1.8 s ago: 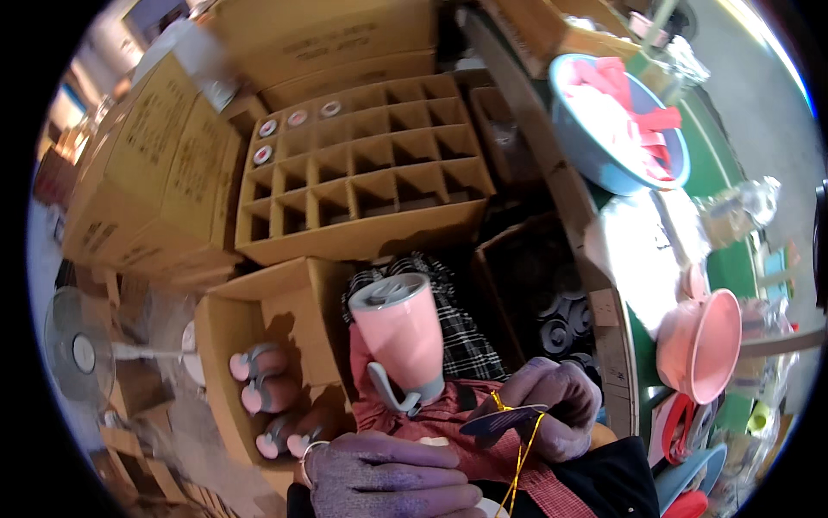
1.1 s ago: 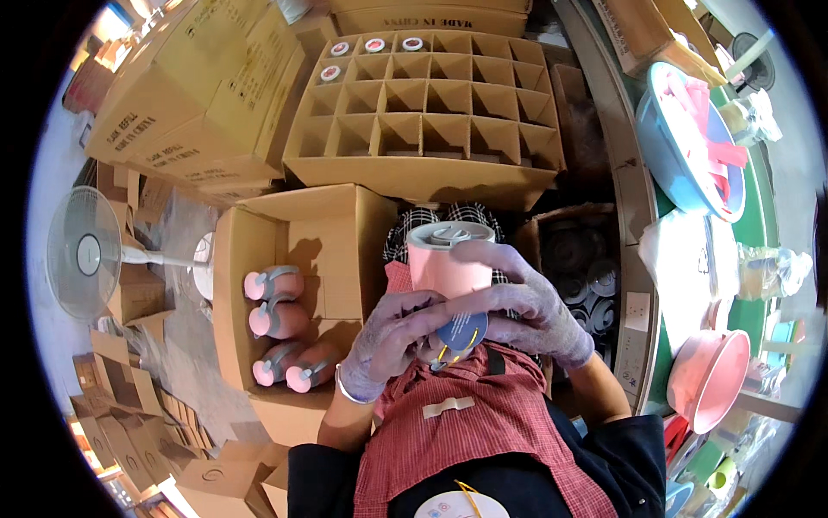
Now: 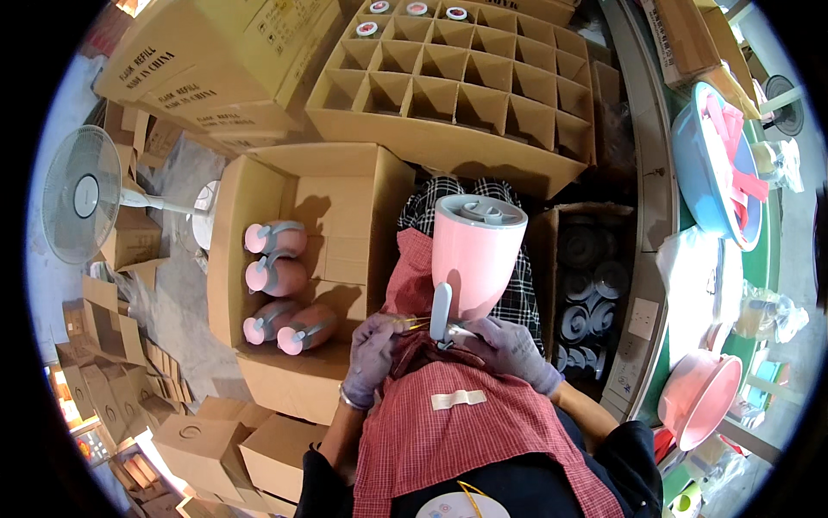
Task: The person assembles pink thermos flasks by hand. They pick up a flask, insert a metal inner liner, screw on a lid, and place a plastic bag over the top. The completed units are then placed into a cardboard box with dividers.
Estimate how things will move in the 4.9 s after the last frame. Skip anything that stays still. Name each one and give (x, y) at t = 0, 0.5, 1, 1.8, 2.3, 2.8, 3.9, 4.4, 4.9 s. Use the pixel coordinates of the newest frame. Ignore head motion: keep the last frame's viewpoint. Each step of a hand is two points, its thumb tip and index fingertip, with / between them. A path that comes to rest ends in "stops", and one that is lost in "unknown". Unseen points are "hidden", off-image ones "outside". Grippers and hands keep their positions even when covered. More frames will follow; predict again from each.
pink thermos flask with grey handle: (475, 263) (477, 264) (468, 265) (472, 263) (473, 264) (476, 267) (476, 267) (482, 284) (481, 271)
round blue and white hang tag with gold string: (458, 333) (408, 331) (368, 328) (414, 285) (414, 285) hidden hidden hidden hidden
clear plastic bag: (696, 285) (696, 285) (696, 285) (696, 285) (690, 274) (644, 196) (517, 156) (519, 183) (496, 182)
left hand: (389, 328)/(400, 328) (427, 342)/(446, 326) (364, 300)/(377, 321) (439, 189)/(439, 214) (444, 190)/(443, 215) (560, 179)/(557, 172) (423, 198)/(443, 193) (452, 227)/(467, 217) (429, 219)/(443, 207)
right hand: (466, 341)/(469, 329) (459, 374)/(444, 364) (488, 331)/(472, 322) (642, 292)/(667, 275) (681, 280)/(680, 278) (605, 188)/(594, 182) (508, 205)/(503, 194) (502, 242)/(493, 230) (519, 210)/(519, 208)

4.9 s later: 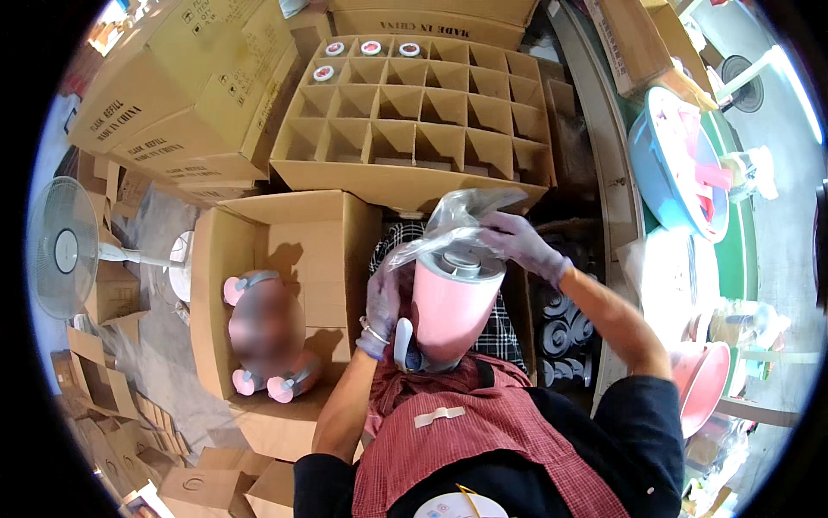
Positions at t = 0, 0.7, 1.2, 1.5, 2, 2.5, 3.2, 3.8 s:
pink thermos flask with grey handle: (452, 308) (452, 260) (652, 239) (751, 234) hidden hidden hidden hidden
clear plastic bag: (455, 223) (469, 251) (641, 201) (771, 220) hidden hidden hidden hidden
pink thermos flask with grey handle: (298, 374) (298, 374) (296, 375) (295, 375) (294, 375) (303, 309) (430, 272) (456, 238)
left hand: (396, 265)/(408, 251) (431, 342)/(418, 314) (526, 239)/(529, 186) (283, 323)/(278, 312) (287, 385)/(264, 377) (294, 359)/(288, 347) (426, 266)/(434, 244) (408, 220)/(423, 209)
right hand: (481, 245)/(481, 242) (413, 379)/(407, 366) (705, 224)/(704, 208) (757, 252)/(758, 240) (688, 200)/(695, 185) (571, 185)/(565, 137) (451, 211)/(452, 217) (410, 61)/(407, 46)

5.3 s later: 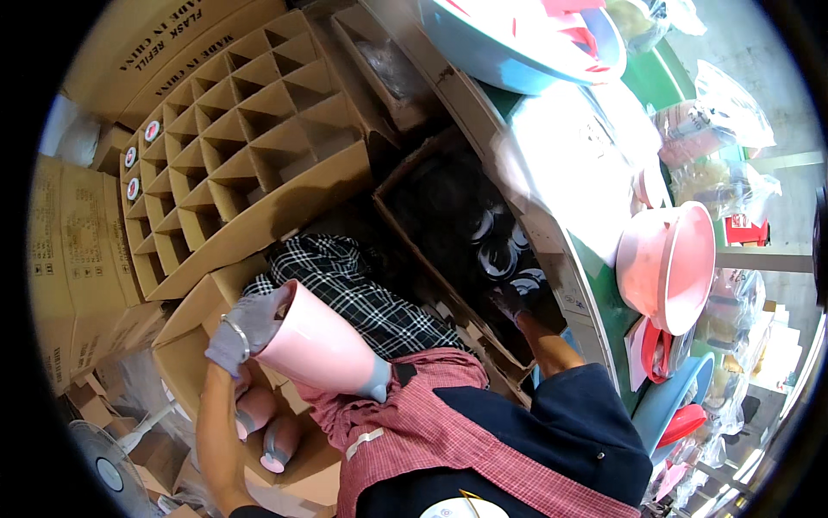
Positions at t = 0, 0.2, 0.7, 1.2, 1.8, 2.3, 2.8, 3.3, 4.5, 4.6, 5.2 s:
round grey screw-on flask base lid: hidden hidden hidden (379, 213) (285, 218) (265, 233) (184, 295) (191, 290) (214, 309) (252, 328) (289, 163)
left hand: (296, 322)/(291, 289) (293, 331)/(293, 304) (286, 358)/(289, 320) (303, 300)/(284, 322) (306, 325)/(304, 303) (267, 287)/(234, 266) (195, 314)/(211, 287) (201, 324)/(205, 299) (231, 331)/(219, 298) (259, 335)/(251, 305) (326, 336)/(311, 291)
right hand: (487, 297)/(491, 291) (496, 292)/(503, 282) (476, 290)/(483, 277) (417, 199)/(412, 195) (335, 180)/(325, 183) (307, 185)/(292, 195) (258, 294)/(246, 264) (228, 278)/(249, 281) (261, 268)/(266, 261) (271, 243)/(274, 229) (301, 131)/(309, 123)

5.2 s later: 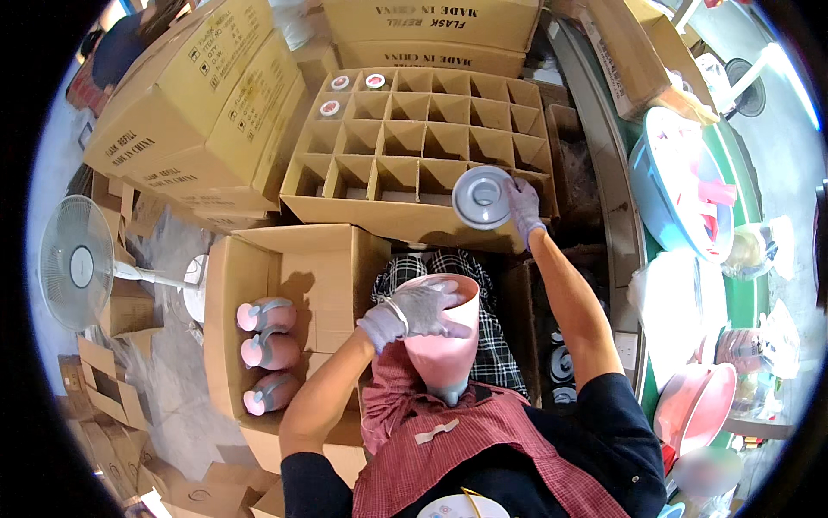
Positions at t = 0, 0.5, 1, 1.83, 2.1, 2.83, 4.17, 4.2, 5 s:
pink thermos flask with grey handle: (442, 342) (418, 334) (472, 301) (421, 294) (442, 301) (442, 340) (442, 337) (442, 337) (468, 349)
silvery flask inner liner: hidden hidden (382, 314) hidden hidden (446, 309) hidden hidden hidden
round grey screw-on flask base lid: (484, 197) (519, 203) (519, 203) (519, 203) (519, 203) (519, 203) (440, 289) (442, 290) (496, 324)
left hand: (462, 333)/(465, 296) (345, 316)/(368, 309) (357, 302)/(377, 292) (406, 324)/(406, 292) (420, 332)/(412, 301) (438, 322)/(450, 300) (431, 313)/(443, 277) (431, 318)/(443, 282) (437, 303)/(441, 286)
right hand: (505, 181)/(510, 179) (519, 317)/(504, 242) (541, 302)/(545, 235) (465, 311)/(465, 218) (488, 294)/(478, 207) (502, 292)/(504, 283) (478, 249)/(471, 242) (479, 249)/(472, 241) (507, 332)/(499, 315)

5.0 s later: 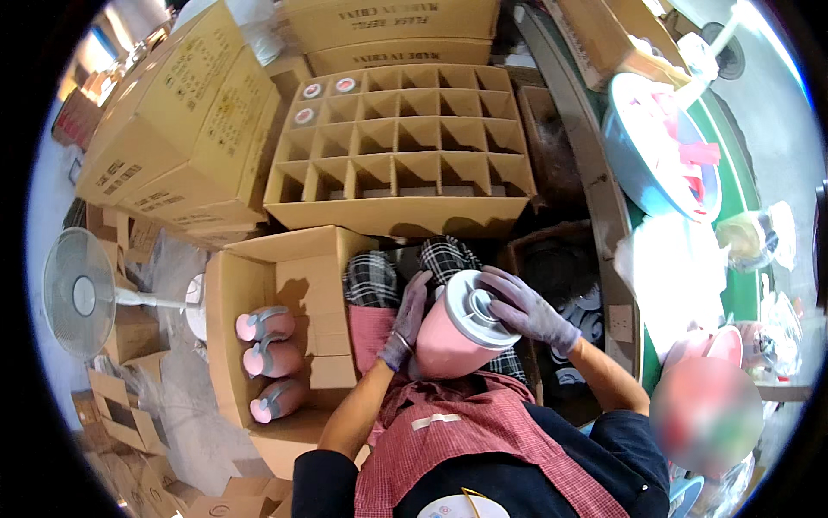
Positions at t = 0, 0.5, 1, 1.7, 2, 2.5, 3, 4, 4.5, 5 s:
pink thermos flask with grey handle: (455, 334) (461, 353) (460, 356) (459, 355) (467, 329) (477, 315) (471, 323) (469, 331) (464, 349) (472, 313)
round grey screw-on flask base lid: (483, 308) (509, 334) (511, 342) (509, 341) (523, 316) (538, 313) (530, 308) (528, 312) (515, 330) (531, 301)
left hand: (425, 292)/(428, 275) (407, 359)/(408, 347) (400, 346)/(404, 347) (404, 327)/(411, 341) (409, 324)/(407, 321) (435, 313)/(434, 300) (409, 315)/(410, 311) (409, 308)/(412, 314) (415, 311)/(423, 319) (406, 307)/(404, 303)
right hand: (493, 314)/(482, 297) (520, 331)/(514, 314) (510, 329)/(503, 298) (499, 325)/(495, 294) (503, 311)/(503, 286) (521, 295)/(507, 279) (520, 298)/(526, 259) (525, 333)/(512, 277) (528, 403)/(493, 328) (526, 287)/(515, 254)

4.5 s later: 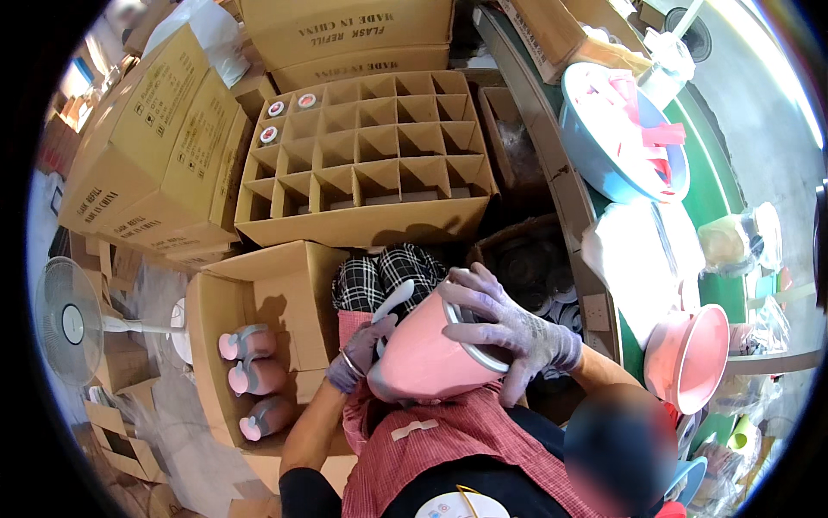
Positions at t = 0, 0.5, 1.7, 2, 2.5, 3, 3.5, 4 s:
pink thermos flask with grey handle: (430, 350) (434, 313) (424, 339) (436, 368) (428, 357) (429, 383) (403, 308) (390, 322)
round grey screw-on flask base lid: (475, 326) (497, 298) (484, 315) (469, 338) (455, 334) (453, 373) (408, 253) (382, 278)
round blue and white hang tag with gold string: (462, 508) (462, 508) (462, 508) (462, 508) (462, 508) (462, 508) (462, 508) (412, 327)
left hand: (385, 317)/(393, 324) (372, 313)/(369, 309) (367, 326)/(370, 331) (388, 351)/(395, 363) (373, 347)/(382, 355) (412, 347)/(414, 358) (373, 358)/(373, 362) (365, 360)/(359, 341)
right hand: (496, 399)/(450, 326) (487, 283)/(477, 252) (478, 304)/(473, 255) (482, 399)/(442, 320) (485, 332)/(467, 310) (469, 375)/(451, 359) (484, 448)/(441, 405) (421, 324)/(416, 329)

